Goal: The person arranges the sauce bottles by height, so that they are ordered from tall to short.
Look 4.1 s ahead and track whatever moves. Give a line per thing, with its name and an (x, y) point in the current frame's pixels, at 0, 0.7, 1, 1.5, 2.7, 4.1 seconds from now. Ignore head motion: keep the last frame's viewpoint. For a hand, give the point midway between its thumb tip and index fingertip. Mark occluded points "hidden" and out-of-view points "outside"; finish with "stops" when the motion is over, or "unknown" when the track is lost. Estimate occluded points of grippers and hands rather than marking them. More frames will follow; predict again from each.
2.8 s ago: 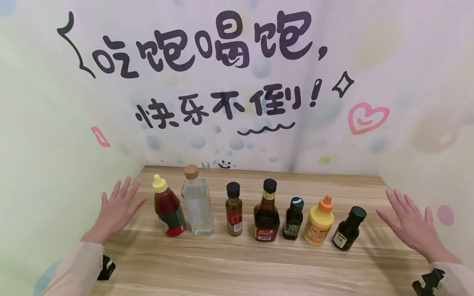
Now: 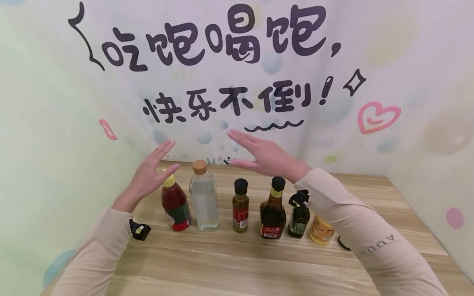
clear bottle with brown cap: (204, 198) (204, 198) (204, 198) (204, 198) (204, 198) (200, 185)
left hand: (176, 153) (177, 160) (177, 165) (179, 175) (180, 183) (181, 183)
right hand: (229, 147) (202, 158) (196, 163) (193, 170) (193, 171) (191, 158)

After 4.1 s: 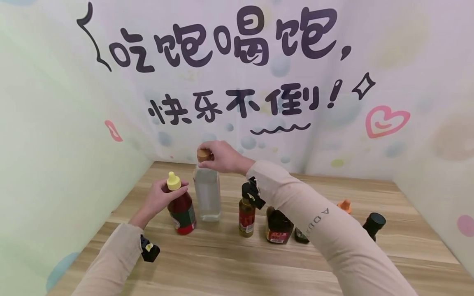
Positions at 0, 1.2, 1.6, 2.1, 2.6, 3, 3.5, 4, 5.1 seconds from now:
clear bottle with brown cap: (207, 188) (197, 170) stops
right hand: (198, 161) (187, 144) (188, 143) (188, 144) (189, 143) (191, 136) (195, 131) (196, 130) (263, 157)

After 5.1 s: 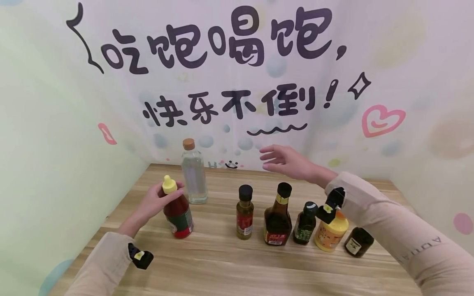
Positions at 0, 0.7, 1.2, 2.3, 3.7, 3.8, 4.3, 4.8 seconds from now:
red ketchup bottle with yellow cap: (177, 211) (178, 211) (178, 212) (179, 212) (221, 187) (223, 186) (225, 183) (224, 181)
left hand: (183, 188) (180, 187) (178, 188) (177, 188) (224, 164) (226, 163) stops
right hand: (260, 159) (279, 184) (279, 190) stops

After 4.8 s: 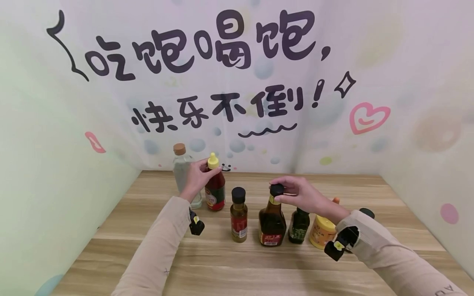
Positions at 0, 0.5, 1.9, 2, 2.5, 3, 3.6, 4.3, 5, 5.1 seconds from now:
left hand: (218, 163) (218, 162) (214, 157) (213, 155) (210, 153) (236, 176) (246, 195) stops

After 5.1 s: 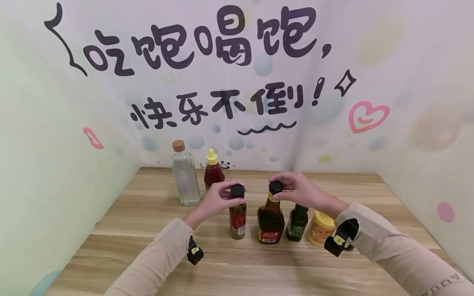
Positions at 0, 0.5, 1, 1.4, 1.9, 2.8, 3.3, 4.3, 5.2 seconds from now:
wide brown sauce bottle with gold neck band: (271, 218) (271, 210) (267, 203) (263, 195) (253, 187) (238, 180) stops
right hand: (270, 189) (270, 183) (266, 174) (261, 166) (249, 158) (234, 157) (233, 156) (233, 152) (276, 144)

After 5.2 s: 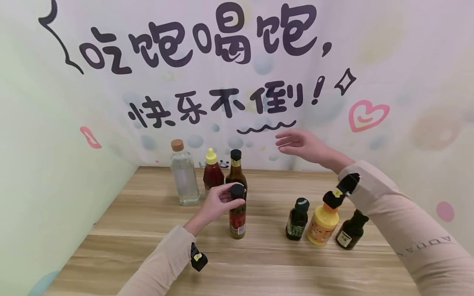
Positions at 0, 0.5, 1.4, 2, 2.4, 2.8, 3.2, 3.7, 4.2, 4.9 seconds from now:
slim black-capped bottle with red label: (237, 214) (237, 214) (237, 214) (239, 212) (248, 198) (261, 188) (264, 185) (262, 184) stops
left hand: (241, 193) (241, 193) (241, 194) (245, 190) (253, 176) (268, 166) (272, 164) (270, 164) (268, 165) (265, 162)
right hand: (276, 144) (306, 167) (323, 202) stops

